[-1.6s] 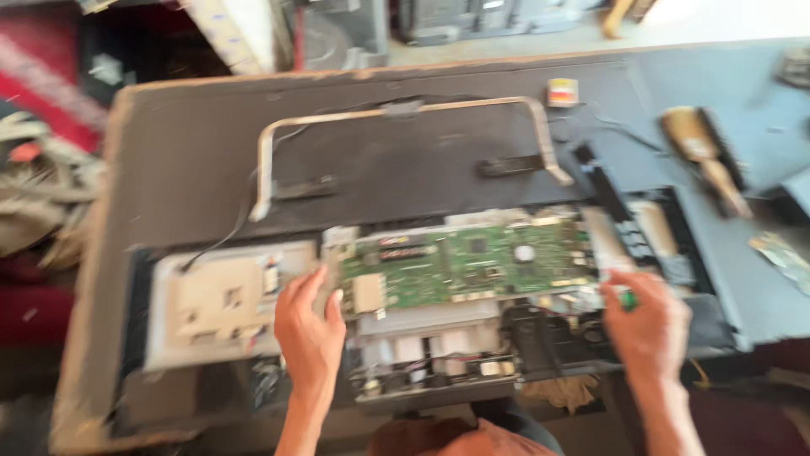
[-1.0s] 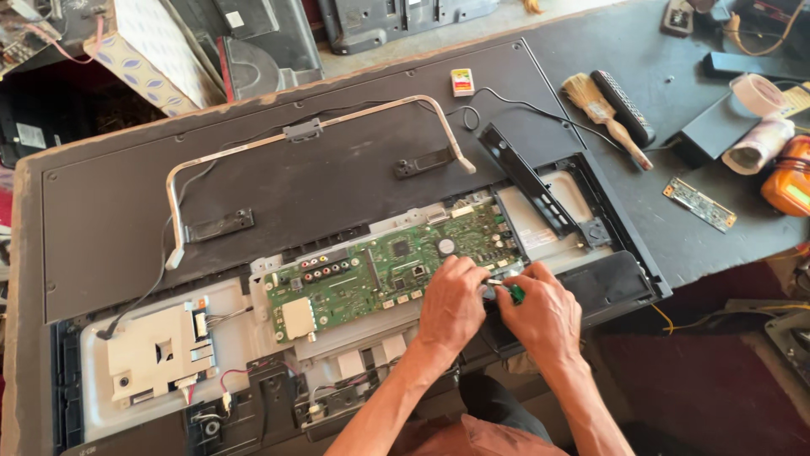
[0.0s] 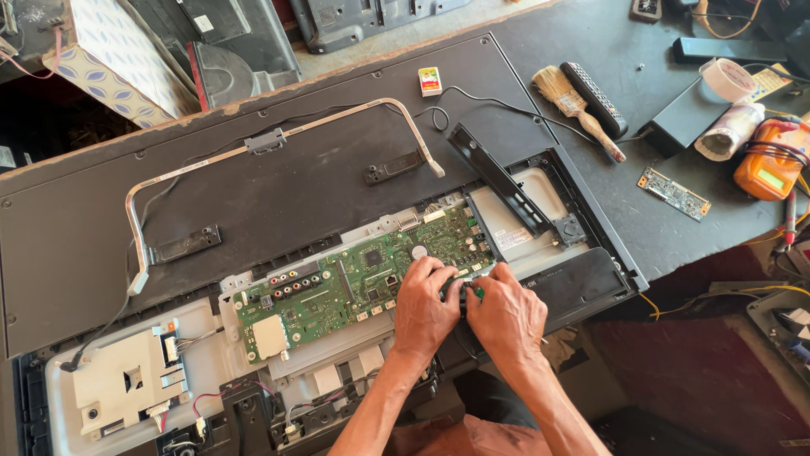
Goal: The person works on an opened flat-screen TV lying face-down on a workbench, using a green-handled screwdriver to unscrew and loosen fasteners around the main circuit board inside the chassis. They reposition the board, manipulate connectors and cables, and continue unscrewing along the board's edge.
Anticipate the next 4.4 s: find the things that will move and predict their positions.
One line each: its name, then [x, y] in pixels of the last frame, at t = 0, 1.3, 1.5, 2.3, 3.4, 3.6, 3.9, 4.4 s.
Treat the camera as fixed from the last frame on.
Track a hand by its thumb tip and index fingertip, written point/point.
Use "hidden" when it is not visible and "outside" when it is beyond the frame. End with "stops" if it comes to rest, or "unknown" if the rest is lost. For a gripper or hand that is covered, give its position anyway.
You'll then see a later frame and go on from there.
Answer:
green-handled screwdriver: [478, 291] [479, 292] [499, 280] [575, 234] [567, 211] [584, 209] [610, 227] [473, 315]
long black plastic cover strip: [499, 181] [499, 181] [499, 181] [509, 175] [512, 172] [516, 175] [528, 191] [354, 343]
left hand: [459, 283]/[454, 272] [456, 284]/[456, 277] [464, 282]/[466, 279] [464, 283]/[467, 265] [422, 357]/[414, 331] [400, 359]/[389, 337] [339, 365]/[332, 343] [288, 365]/[261, 335]
right hand: [468, 289]/[477, 288] [481, 296]/[476, 285] [494, 291]/[488, 283] [550, 233]/[565, 223] [550, 217]/[563, 203] [571, 218]/[571, 209] [599, 234]/[597, 226] [447, 305]/[438, 295]

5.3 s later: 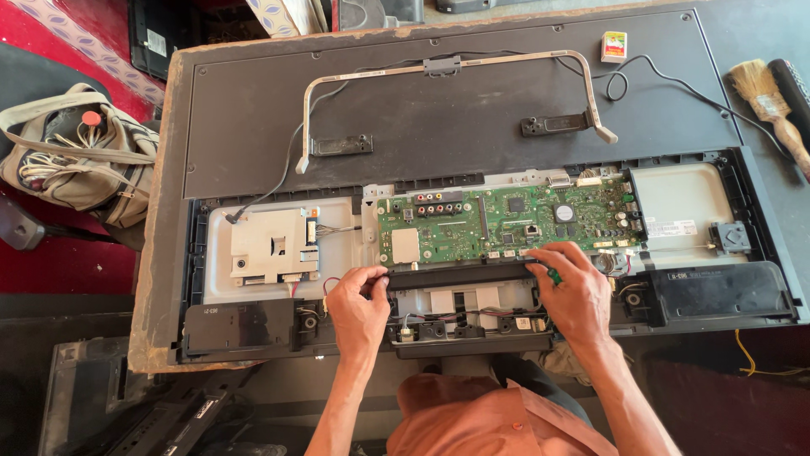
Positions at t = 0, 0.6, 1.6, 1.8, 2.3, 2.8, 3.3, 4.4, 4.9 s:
green-handled screwdriver: [554, 276] [560, 277] [556, 280] [558, 278] [556, 273] [562, 273] [565, 277] [569, 293] [558, 293]
long black plastic cover strip: [461, 275] [463, 272] [465, 264] [467, 265] [466, 268] [464, 270] [465, 268] [471, 259] [473, 259]
left hand: [384, 279]/[383, 270] [381, 280]/[380, 272] [379, 279]/[375, 269] [377, 279]/[373, 270] [376, 281]/[375, 268] [380, 280]/[378, 269] [389, 278]/[384, 269] [397, 289]/[395, 246] [387, 289]/[396, 246]
right hand: [530, 264]/[532, 253] [534, 263]/[540, 254] [534, 265]/[538, 260] [535, 262]/[544, 258] [534, 260]/[538, 250] [535, 261]/[541, 249] [540, 263]/[548, 253] [539, 276]/[549, 263] [529, 277]/[539, 266]

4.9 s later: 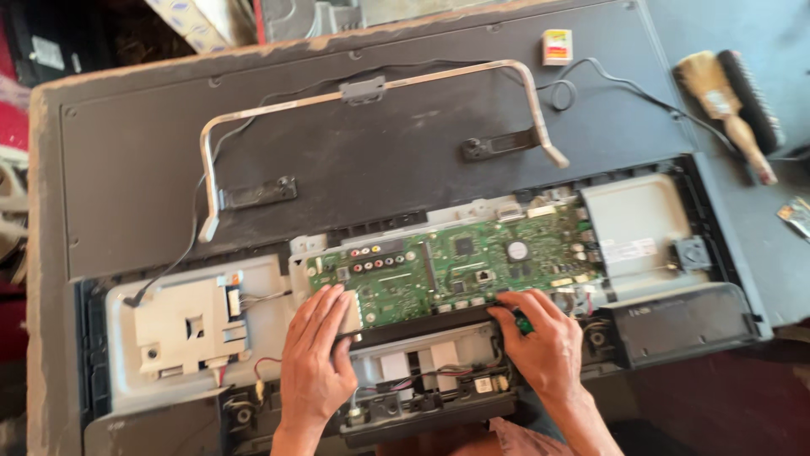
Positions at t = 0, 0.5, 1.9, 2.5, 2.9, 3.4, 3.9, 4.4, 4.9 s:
green-handled screwdriver: [524, 324] [571, 318] [562, 304] [543, 283] [544, 283] [541, 284] [534, 282] [536, 285] [541, 284]
left hand: [341, 341]/[344, 294] [471, 315]/[483, 295] [515, 298]/[522, 285] [523, 278]/[525, 267] [528, 275]/[530, 267] stops
right hand: [493, 308]/[502, 295] [543, 299]/[561, 294] [549, 291]/[552, 287] [544, 287]/[543, 278] [547, 281]/[546, 277] [548, 284]/[544, 274] [541, 278]/[544, 278] [545, 283]/[542, 276] [545, 282]/[549, 280]

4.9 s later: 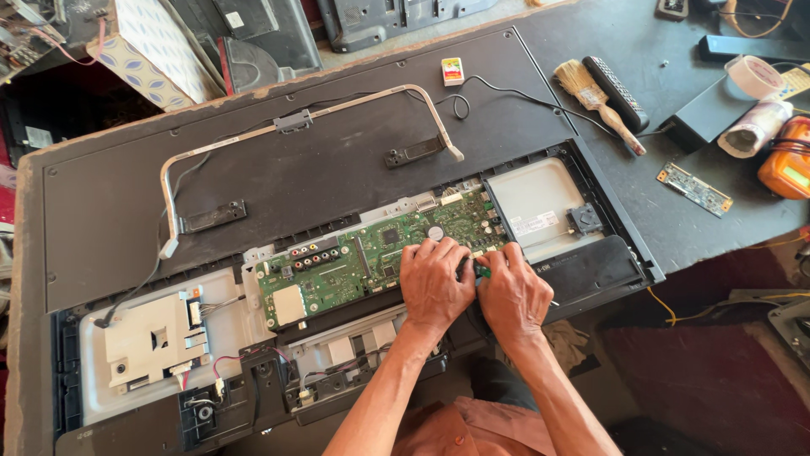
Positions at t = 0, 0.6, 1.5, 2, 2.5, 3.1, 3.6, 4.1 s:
green-handled screwdriver: [483, 270] [513, 271] [508, 271] [506, 269] [501, 267] [562, 245] [622, 153] [666, 84]
left hand: [469, 262]/[466, 254] [474, 263]/[475, 249] [480, 262]/[485, 247] [481, 263]/[485, 248] [478, 269]/[486, 248] [469, 273]/[466, 267] [452, 302]/[446, 290] [433, 310]/[431, 300]
right hand: [487, 268]/[489, 265] [496, 263]/[506, 257] [495, 264]/[500, 261] [496, 263]/[500, 261] [500, 271]/[497, 262] [545, 234]/[544, 227] [649, 87]/[640, 86] [641, 101]/[635, 99]

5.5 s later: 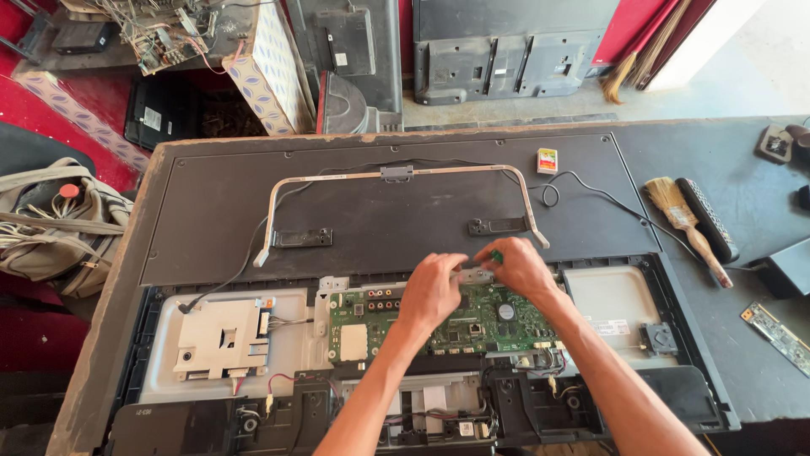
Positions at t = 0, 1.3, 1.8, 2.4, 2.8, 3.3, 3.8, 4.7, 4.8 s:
green-handled screwdriver: [495, 257] [505, 253] [507, 255] [530, 264] [542, 266] [557, 267] [526, 263] [467, 261] [469, 261]
left hand: [457, 279]/[464, 261] [475, 277]/[479, 268] [475, 276]/[480, 269] [484, 266]/[480, 272] [481, 266]/[483, 267] [391, 253]/[392, 250] [344, 277]/[346, 276] [363, 273]/[362, 271] [353, 266]/[352, 266]
right hand: [483, 266]/[477, 256] [495, 257]/[501, 238] [497, 257]/[505, 238] [514, 267]/[532, 242] [524, 267]/[545, 243] [537, 268]/[562, 245] [506, 265]/[530, 241] [449, 265]/[469, 236] [452, 265]/[471, 237]

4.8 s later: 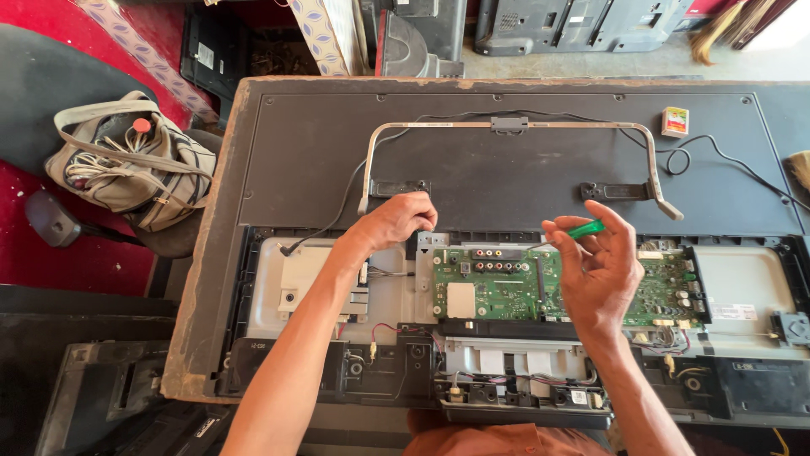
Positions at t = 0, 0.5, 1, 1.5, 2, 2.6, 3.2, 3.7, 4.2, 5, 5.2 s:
green-handled screwdriver: [582, 231] [573, 234] [570, 235] [543, 236] [521, 242] [473, 224] [461, 217] [446, 221] hidden hidden hidden
left hand: [429, 226]/[427, 225] [425, 237]/[423, 233] [437, 237]/[432, 239] [439, 238]/[438, 237] [439, 235]/[438, 239] [436, 238]/[442, 230] stops
right hand: [560, 232]/[589, 204] [552, 235]/[579, 208] [547, 237]/[575, 209] [525, 239]/[548, 209] [502, 247]/[523, 217] [466, 228]/[469, 205] [455, 221]/[458, 201] [443, 223]/[439, 192] [447, 222]/[441, 193] [442, 223]/[438, 195] [451, 223]/[436, 193]

